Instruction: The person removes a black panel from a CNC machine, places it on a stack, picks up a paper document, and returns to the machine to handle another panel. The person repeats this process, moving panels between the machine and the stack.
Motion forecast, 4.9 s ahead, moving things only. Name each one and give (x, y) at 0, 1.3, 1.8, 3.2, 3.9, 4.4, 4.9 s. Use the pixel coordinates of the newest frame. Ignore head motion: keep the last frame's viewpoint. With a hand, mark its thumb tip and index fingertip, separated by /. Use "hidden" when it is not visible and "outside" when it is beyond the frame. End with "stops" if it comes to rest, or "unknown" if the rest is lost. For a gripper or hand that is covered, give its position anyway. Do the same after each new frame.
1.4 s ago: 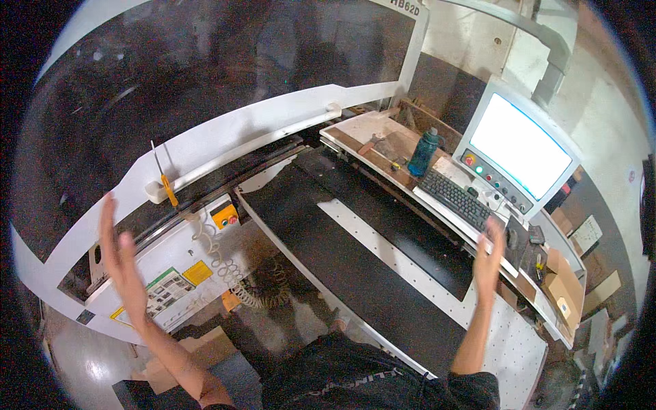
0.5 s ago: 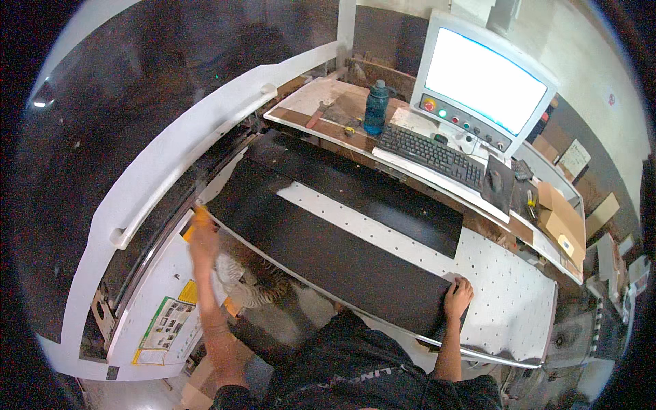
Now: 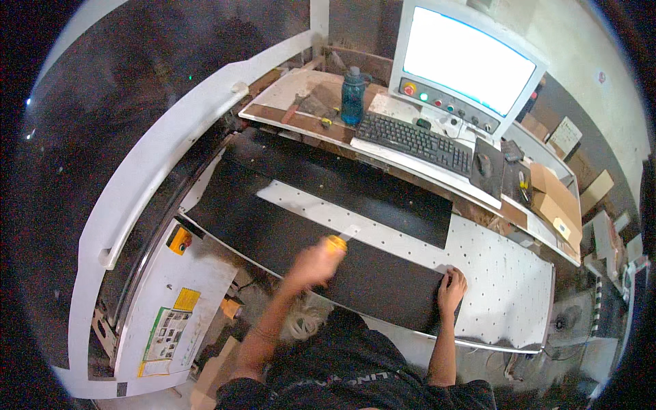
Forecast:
yellow air blow gun: (335, 244) (357, 240) (185, 217) (128, 224) (132, 219) (136, 219) (150, 179)
left hand: (339, 250)/(327, 250) (365, 243)/(352, 241) (195, 212)/(198, 216) (132, 226)/(119, 226) (132, 232)/(116, 226) (135, 238)/(123, 237) (147, 219)/(126, 215)
right hand: (447, 276)/(450, 272) (446, 278)/(449, 275) (447, 279)/(450, 275) (452, 277)/(469, 266) (445, 270)/(456, 260) (438, 257)/(450, 248) (398, 236)/(412, 228)

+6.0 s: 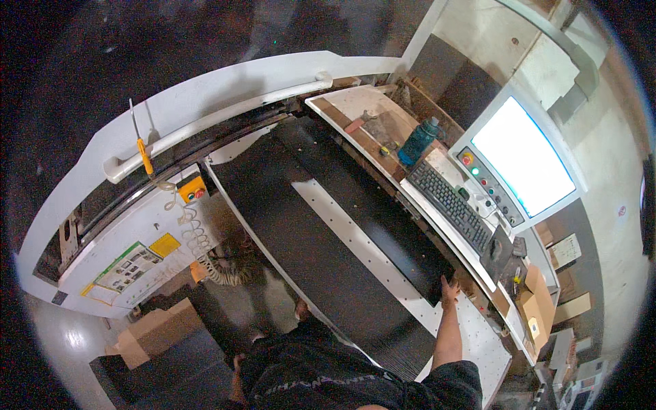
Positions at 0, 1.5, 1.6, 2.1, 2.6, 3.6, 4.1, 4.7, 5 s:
black panel with drilled holes: (369, 210) (383, 339) (391, 354) outside outside outside outside hidden hidden
left hand: (242, 348)/(242, 347) (316, 297)/(318, 283) (328, 317)/(330, 302) (396, 385)/(399, 376) (437, 391)/(441, 385) outside/(465, 409) outside unknown
right hand: (444, 279)/(459, 281) outside/(418, 408) outside outside outside outside unknown

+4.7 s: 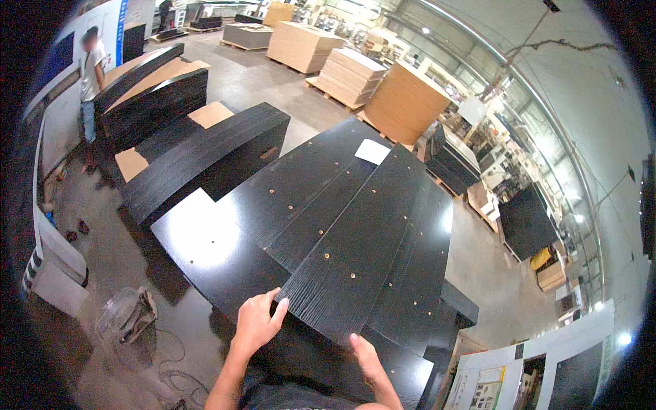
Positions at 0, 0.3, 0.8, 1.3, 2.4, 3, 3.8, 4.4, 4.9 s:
white printed paper sheet: (372, 152) (372, 152) (372, 152) (372, 152) (372, 152) (372, 152) (374, 162) (363, 166) (293, 192)
left hand: (284, 302)/(276, 292) (288, 287)/(280, 283) (367, 172)/(367, 175) (378, 173)/(377, 172) (279, 332)/(274, 303) (272, 327)/(281, 318) (371, 173)/(371, 172) (348, 165)/(348, 167) (293, 176)/(295, 175)
right hand: (349, 339)/(342, 337) (336, 343)/(338, 338) (344, 360)/(339, 366) (334, 381)/(340, 383) (356, 360)/(345, 366) (373, 354)/(362, 352) (369, 374)/(353, 374) (385, 376)/(360, 372) (369, 376)/(347, 377)

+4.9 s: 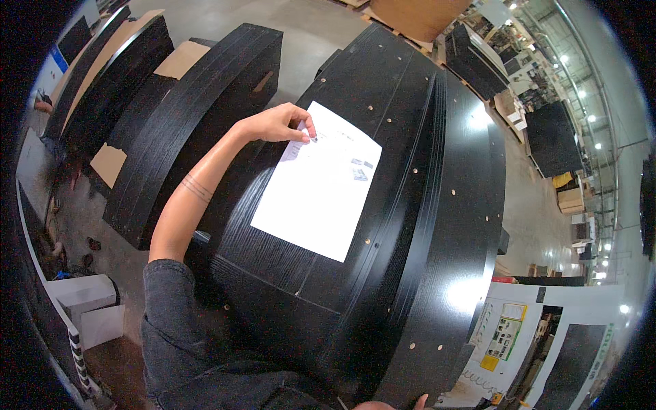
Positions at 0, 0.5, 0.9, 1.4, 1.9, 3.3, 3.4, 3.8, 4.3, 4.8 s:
white printed paper sheet: (318, 182) (322, 186) (322, 186) (322, 186) (322, 187) (321, 188) (319, 191) (379, 107) (416, 101) (413, 89)
left hand: (308, 141)/(311, 136) (311, 148)/(313, 142) (311, 148)/(312, 143) (311, 148)/(310, 143) (311, 148)/(311, 143) (303, 168)/(288, 141) (304, 163)/(294, 140) (361, 89)/(360, 86) (403, 100)/(395, 98) (421, 110)/(411, 112)
right hand: (428, 396)/(406, 386) (421, 392)/(409, 386) (413, 388)/(408, 386) (408, 386)/(412, 389) (403, 389)/(390, 383) (399, 388)/(381, 374) (400, 385)/(383, 370) (416, 389)/(401, 373) (444, 408)/(423, 393) (430, 404)/(415, 396)

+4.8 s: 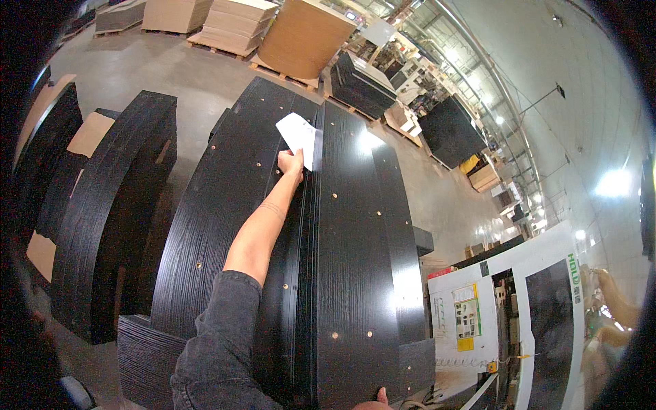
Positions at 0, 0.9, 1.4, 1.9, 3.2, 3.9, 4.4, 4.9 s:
white printed paper sheet: (300, 138) (354, 186) hidden hidden hidden hidden hidden hidden
left hand: (311, 156)/(302, 161) (267, 351)/(254, 338) outside outside (472, 398)/(470, 396) (468, 407)/(472, 402) outside/(476, 408) outside/(479, 405)
right hand: (412, 405)/(395, 405) (345, 356)/(335, 359) outside outside outside outside outside outside

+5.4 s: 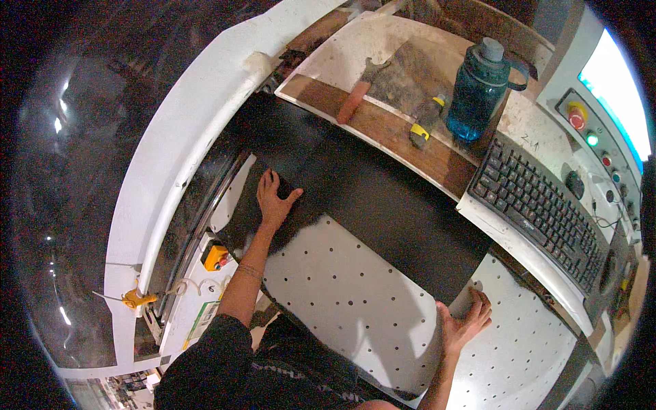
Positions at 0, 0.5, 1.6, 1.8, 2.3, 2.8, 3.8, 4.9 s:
plain black panel: (374, 200) (367, 204) (288, 260) stops
left hand: (301, 191)/(274, 170) (302, 182)/(273, 165) (283, 347)/(277, 335) (298, 386)/(288, 370) outside outside (330, 409)/(325, 401) outside/(335, 403)
right hand: (439, 302)/(475, 291) (440, 298)/(470, 284) (480, 282)/(489, 273) (473, 319)/(489, 308) (488, 313)/(497, 308) (495, 303)/(506, 294) (481, 316)/(490, 311) (456, 354)/(467, 347)

